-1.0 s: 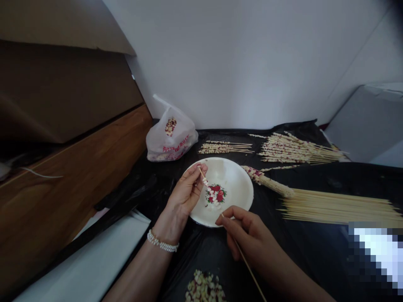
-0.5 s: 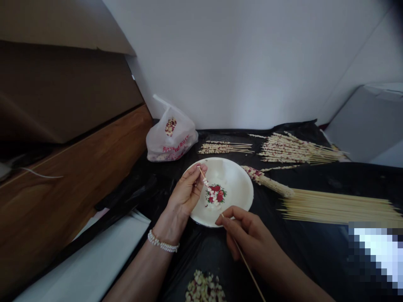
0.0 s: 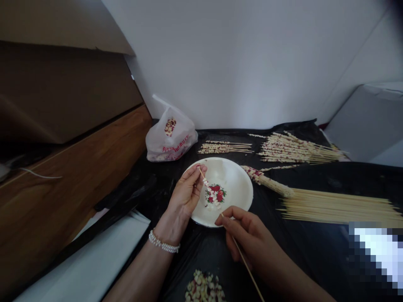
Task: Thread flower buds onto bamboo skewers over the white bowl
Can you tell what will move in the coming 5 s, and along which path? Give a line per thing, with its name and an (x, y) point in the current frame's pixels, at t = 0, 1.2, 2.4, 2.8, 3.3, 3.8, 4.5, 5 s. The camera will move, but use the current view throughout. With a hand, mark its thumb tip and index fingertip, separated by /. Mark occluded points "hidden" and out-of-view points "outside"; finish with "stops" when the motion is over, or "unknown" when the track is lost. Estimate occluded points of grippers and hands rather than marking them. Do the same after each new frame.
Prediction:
bamboo skewer threaded with flower buds: (222, 214) (221, 212) (220, 217) (219, 218) (219, 216) (219, 216) (223, 211) (228, 205)
handful of small flower buds: (198, 180) (197, 182) (197, 183) (199, 184) (196, 182) (197, 182) (204, 187) (204, 187)
left hand: (200, 171)/(198, 166) (196, 166)/(200, 166) (199, 170)/(199, 170) (200, 171)/(200, 173) (197, 168)/(198, 170) (201, 169)/(200, 169) (209, 171)/(206, 174) (208, 178)/(209, 173)
right hand: (219, 217)/(216, 229) (218, 214)/(216, 225) (219, 220)/(219, 234) (219, 221)/(220, 237) (218, 220)/(219, 234) (219, 221)/(220, 234) (220, 214)/(222, 229) (225, 208)/(226, 222)

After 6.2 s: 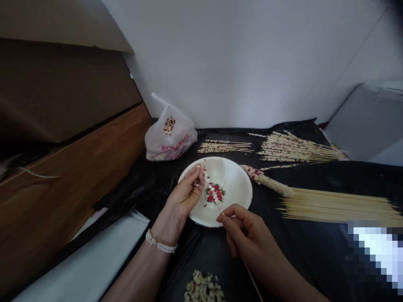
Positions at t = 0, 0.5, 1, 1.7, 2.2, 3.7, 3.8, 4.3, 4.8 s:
left hand: (201, 172)/(199, 165) (199, 170)/(199, 164) (201, 170)/(200, 166) (200, 170)/(199, 166) (199, 168)/(198, 166) (211, 180)/(208, 167) (208, 177)/(207, 168) (203, 172)/(203, 167) (198, 170)/(198, 164)

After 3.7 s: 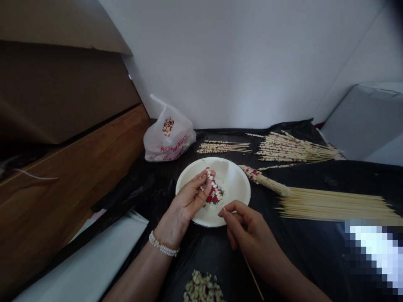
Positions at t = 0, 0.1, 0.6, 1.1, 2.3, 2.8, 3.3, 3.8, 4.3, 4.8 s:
bamboo skewer threaded with flower buds: (224, 207) (224, 208) (223, 211) (216, 217) (218, 215) (221, 210) (218, 215) (218, 215) (223, 209) (223, 210)
handful of small flower buds: (203, 185) (203, 184) (199, 183) (195, 180) (196, 180) (194, 181) (194, 181) (196, 183) (199, 186) (202, 185)
left hand: (209, 180)/(207, 167) (207, 178)/(206, 168) (202, 172)/(202, 167) (197, 170)/(197, 164) (200, 170)/(198, 165) (196, 169)/(197, 166) (199, 169)/(197, 166) (202, 170)/(200, 168) (204, 173)/(205, 169) (206, 178)/(206, 167)
right hand: (220, 211)/(221, 223) (220, 211)/(221, 225) (219, 214)/(220, 229) (213, 220)/(214, 235) (215, 216)/(216, 232) (218, 211)/(218, 224) (215, 217)/(216, 231) (216, 220)/(217, 232) (219, 212)/(221, 226) (219, 213)/(220, 226)

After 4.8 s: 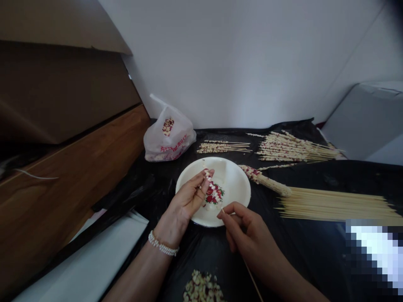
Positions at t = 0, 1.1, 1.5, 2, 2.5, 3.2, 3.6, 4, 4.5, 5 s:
bamboo skewer threaded with flower buds: (223, 210) (222, 211) (222, 212) (217, 216) stops
handful of small flower buds: (202, 185) (196, 183) (193, 180) (193, 180) (194, 179) (196, 179) stops
left hand: (206, 178)/(206, 167) (198, 173)/(200, 165) (198, 173)/(198, 163) (198, 174)/(196, 162) (197, 173)/(194, 161) (198, 173)/(193, 162) (197, 173)/(193, 162) (197, 172)/(193, 162) (198, 173)/(195, 164) (200, 173)/(197, 164)
right hand: (219, 213)/(220, 226) (218, 213)/(218, 227) (218, 214)/(218, 229) (214, 219)/(216, 236) stops

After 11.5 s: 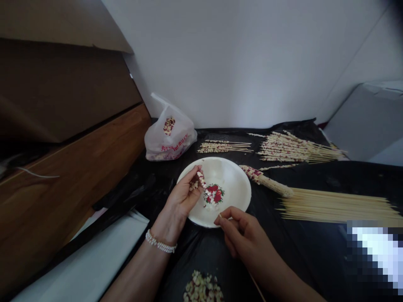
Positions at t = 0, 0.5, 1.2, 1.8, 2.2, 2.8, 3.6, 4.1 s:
bamboo skewer threaded with flower buds: (220, 215) (219, 216) (224, 199) (243, 168) (223, 142) (223, 142) hidden hidden
handful of small flower buds: (195, 183) (196, 185) (195, 184) (198, 186) (202, 186) stops
left hand: (201, 169)/(201, 166) (199, 168)/(200, 166) (195, 170)/(200, 165) (204, 185)/(205, 168) (205, 195)/(206, 169) (206, 178)/(209, 168) (203, 173)/(207, 165) (205, 172)/(208, 168)
right hand: (216, 216)/(217, 229) (216, 216)/(217, 229) (222, 205)/(222, 215) (246, 175)/(245, 183) (235, 155)/(237, 149) (239, 147)/(240, 143) (330, 187)/(319, 196) (329, 202)/(322, 208)

